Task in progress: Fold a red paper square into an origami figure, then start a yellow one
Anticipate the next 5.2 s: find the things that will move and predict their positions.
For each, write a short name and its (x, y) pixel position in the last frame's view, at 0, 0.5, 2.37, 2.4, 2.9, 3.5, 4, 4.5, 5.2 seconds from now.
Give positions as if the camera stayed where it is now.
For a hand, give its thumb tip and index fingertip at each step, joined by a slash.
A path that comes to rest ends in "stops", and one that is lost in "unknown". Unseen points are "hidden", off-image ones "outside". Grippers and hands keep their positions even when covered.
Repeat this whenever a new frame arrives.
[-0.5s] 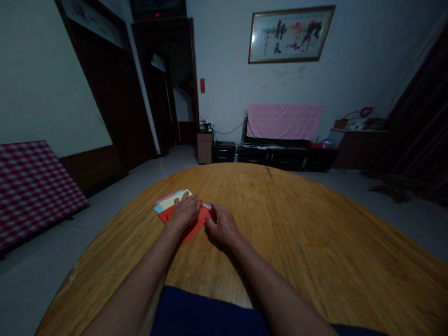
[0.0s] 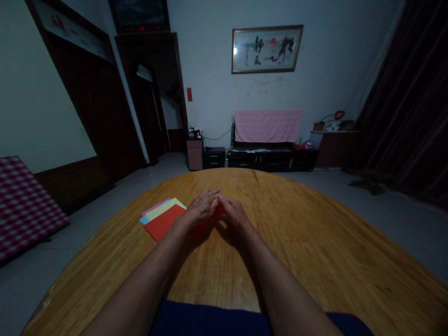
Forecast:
red paper square: (210, 217) (219, 225) (233, 208) (233, 207) (232, 205) (228, 197) (229, 195) (230, 197) (228, 200)
left hand: (218, 200)/(221, 196) (228, 206)/(232, 201) (224, 210)/(227, 212) (224, 209)/(226, 212) (223, 207)/(224, 210) (221, 200)/(222, 202) (220, 197)/(216, 199) (222, 197)/(215, 187) (218, 193)/(217, 199)
right hand: (219, 198)/(215, 205) (226, 203)/(223, 207) (245, 215)/(245, 217) (245, 215)/(246, 218) (247, 211)/(249, 212) (242, 200)/(245, 198) (241, 205)/(239, 193) (239, 197)/(237, 194) (237, 199)/(234, 196)

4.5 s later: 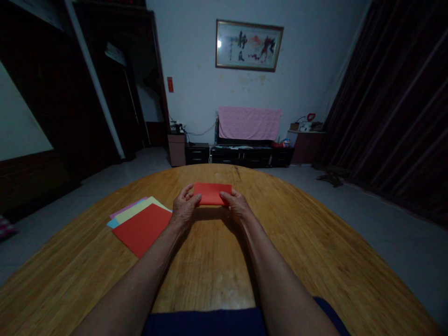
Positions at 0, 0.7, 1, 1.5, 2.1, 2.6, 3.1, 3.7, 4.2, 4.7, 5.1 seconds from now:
red paper square: (211, 194) (209, 197) (209, 197) (209, 197) (208, 198) (213, 210) stops
left hand: (203, 194)/(196, 184) (199, 191)/(198, 196) (198, 191)/(198, 197) (199, 191)/(198, 197) (199, 192)/(198, 198) (202, 205)/(202, 212) (204, 207)/(202, 211) (204, 209)/(202, 211) (206, 209)/(204, 203) (203, 210)/(206, 215) (210, 212)/(210, 211)
right hand: (220, 193)/(219, 190) (218, 196)/(216, 193) (218, 196)/(216, 193) (219, 194)/(217, 193) (223, 192)/(222, 195) (227, 205)/(225, 210) (229, 207)/(228, 207) (229, 207)/(227, 205) (228, 206)/(226, 207) (226, 209)/(222, 210) (219, 215)/(221, 211)

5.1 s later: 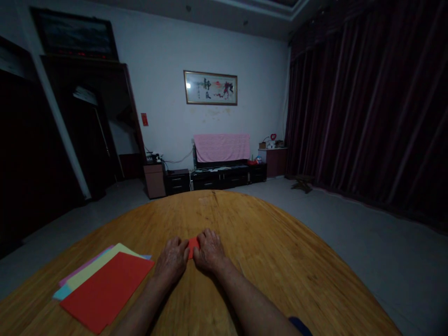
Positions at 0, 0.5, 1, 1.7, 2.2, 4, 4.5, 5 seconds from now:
red paper square: (193, 246) (193, 246) (198, 245) (190, 247) (188, 250) (190, 254) (189, 252) (188, 233)
left hand: (187, 247)/(188, 245) (188, 251)/(189, 242) (189, 250)/(190, 242) (193, 249)/(190, 242) (179, 256)/(181, 245) (174, 261)/(187, 243) (175, 259)/(182, 231) (185, 236)/(184, 239)
right hand: (196, 248)/(199, 243) (199, 248)/(199, 241) (213, 243)/(206, 240) (197, 249)/(193, 244) (198, 248)/(193, 246) (203, 257)/(198, 250) (202, 255)/(196, 251) (189, 237)/(188, 232)

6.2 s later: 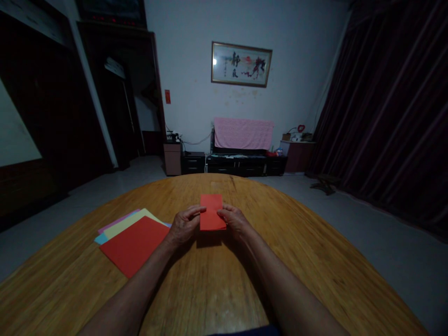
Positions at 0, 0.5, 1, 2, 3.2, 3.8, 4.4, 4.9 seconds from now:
red paper square: (212, 212) (210, 204) (209, 205) (210, 212) (209, 214) (209, 217) (210, 217) (213, 228)
left hand: (203, 217)/(207, 211) (203, 210)/(204, 211) (205, 213)/(205, 215) (203, 208)/(201, 210) (205, 209)/(203, 209) (205, 211)/(203, 211) (205, 213)/(203, 212) (204, 222)/(205, 225)
right hand: (217, 214)/(213, 209) (223, 199)/(221, 197) (214, 207)/(214, 204) (212, 210)/(214, 205) (214, 210)/(215, 204) (218, 211)/(216, 212) (218, 210)/(216, 211) (222, 221)/(221, 225)

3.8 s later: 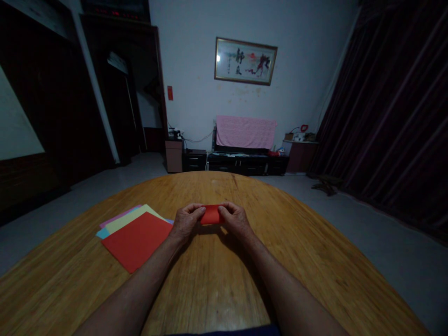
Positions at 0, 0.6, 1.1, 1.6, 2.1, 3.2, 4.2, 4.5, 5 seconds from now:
red paper square: (211, 215) (211, 215) (214, 226) stops
left hand: (207, 208)/(204, 209) (206, 210)/(205, 210) (205, 220)/(206, 223) (205, 222)/(206, 224) (206, 222)/(208, 221) (201, 227)/(210, 225) (205, 231)/(202, 237) (204, 233)/(206, 229) (210, 231)/(209, 228)
right hand: (219, 209)/(217, 210) (220, 208)/(218, 209) (223, 219)/(222, 222) (222, 221)/(222, 223) (221, 221)/(219, 222) (215, 232)/(218, 224) stops

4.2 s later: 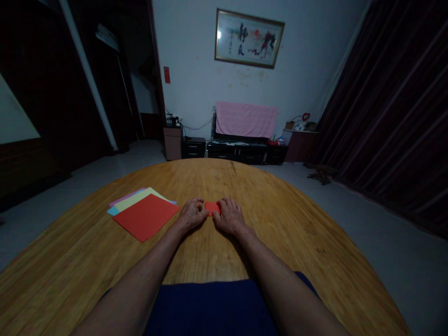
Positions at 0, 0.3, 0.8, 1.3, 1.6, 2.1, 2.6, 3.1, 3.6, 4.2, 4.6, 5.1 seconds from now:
red paper square: (212, 208) (212, 208) (214, 208) (215, 209) (217, 209) (211, 210) (210, 209) (212, 209) (213, 210) (214, 205) (214, 201) (209, 195)
left hand: (205, 211)/(203, 216) (205, 212)/(207, 209) (210, 211)/(209, 209) (208, 211)/(209, 209) (208, 211)/(209, 209) (204, 211)/(208, 207) (209, 210)/(210, 207) (207, 211)/(208, 205) (206, 212)/(206, 204) (207, 210)/(207, 198) (208, 200)/(208, 193) (209, 202)/(210, 193)
right hand: (215, 212)/(217, 205) (214, 212)/(217, 205) (214, 211)/(217, 204) (224, 212)/(220, 204) (230, 207)/(223, 200) (217, 210)/(212, 209) (214, 211)/(211, 208) (220, 210)/(215, 206) (223, 211)/(222, 205) (224, 204)/(220, 203) (224, 198)/(221, 196) (221, 198)/(217, 190)

